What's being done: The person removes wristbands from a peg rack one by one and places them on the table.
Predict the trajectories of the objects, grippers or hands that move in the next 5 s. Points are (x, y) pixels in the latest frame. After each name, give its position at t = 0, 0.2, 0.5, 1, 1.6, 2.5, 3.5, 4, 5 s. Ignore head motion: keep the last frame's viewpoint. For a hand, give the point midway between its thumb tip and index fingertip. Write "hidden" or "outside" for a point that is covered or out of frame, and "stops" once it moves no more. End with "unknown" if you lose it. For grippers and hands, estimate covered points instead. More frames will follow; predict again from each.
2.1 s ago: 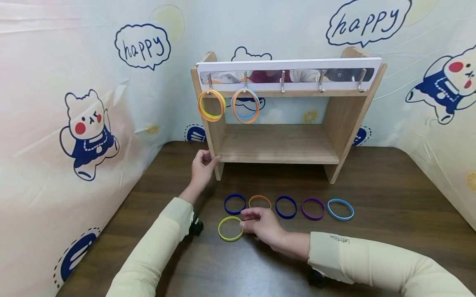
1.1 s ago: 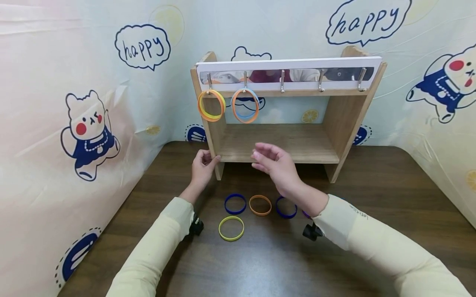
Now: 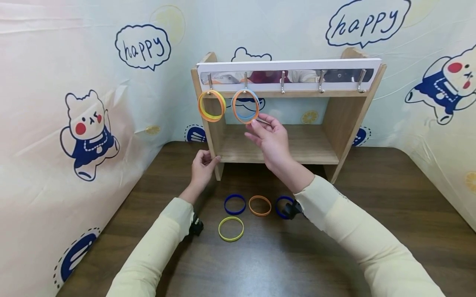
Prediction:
orange wristband: (245, 107) (245, 108) (245, 107) (246, 106) (244, 103) (240, 105) (249, 155) (255, 174) (262, 205)
right hand: (248, 117) (247, 116) (247, 117) (249, 114) (249, 110) (247, 111) (256, 150) (261, 170) (268, 204)

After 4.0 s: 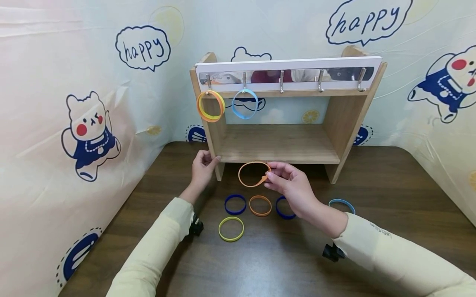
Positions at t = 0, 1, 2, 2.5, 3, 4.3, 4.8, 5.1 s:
orange wristband: (255, 174) (262, 205) (264, 225) (262, 229) stops
right hand: (260, 170) (267, 204) (269, 222) (267, 227) (266, 228) (264, 228) (265, 227) (265, 218)

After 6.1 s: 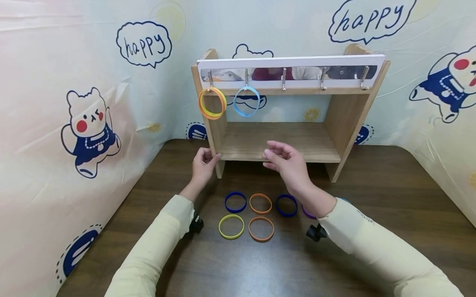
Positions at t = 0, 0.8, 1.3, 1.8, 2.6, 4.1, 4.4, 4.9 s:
light blue wristband: (247, 101) (246, 101) (246, 99) (246, 96) (263, 129) (293, 203) (295, 211) (293, 223)
right hand: (260, 147) (245, 110) (247, 106) (248, 101) (267, 131) (296, 201) (299, 210) (296, 219)

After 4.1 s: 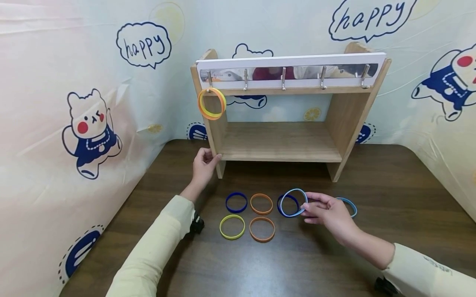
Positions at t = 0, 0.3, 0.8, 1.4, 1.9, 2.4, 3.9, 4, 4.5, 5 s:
light blue wristband: (294, 203) (296, 211) (293, 223) (293, 231) stops
right hand: (297, 201) (300, 209) (297, 219) (295, 228) (295, 229) (296, 226) (232, 137) (226, 130) (215, 113) (211, 110)

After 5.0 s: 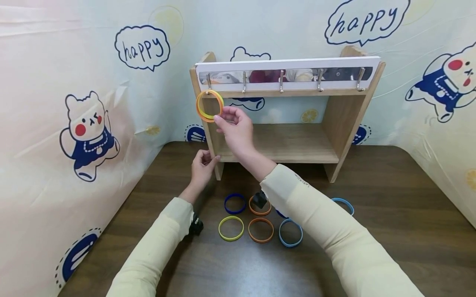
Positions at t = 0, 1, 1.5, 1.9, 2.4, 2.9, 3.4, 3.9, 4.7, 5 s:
orange wristband: (210, 106) (208, 103) (222, 119) (244, 133) (269, 147) (298, 167) (314, 181) (320, 200) (324, 226) (323, 230)
right hand: (210, 112) (213, 108) (228, 120) (250, 134) (275, 149) (304, 166) (320, 180) (324, 198) (330, 223) (329, 227)

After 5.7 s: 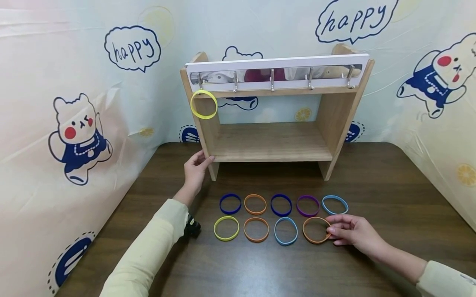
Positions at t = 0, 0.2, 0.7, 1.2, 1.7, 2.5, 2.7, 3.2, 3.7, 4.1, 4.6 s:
right hand: (322, 226) (321, 226) (320, 228) (320, 227) (312, 203) (263, 155) (251, 146) (222, 123) (209, 109) (206, 108) (203, 104)

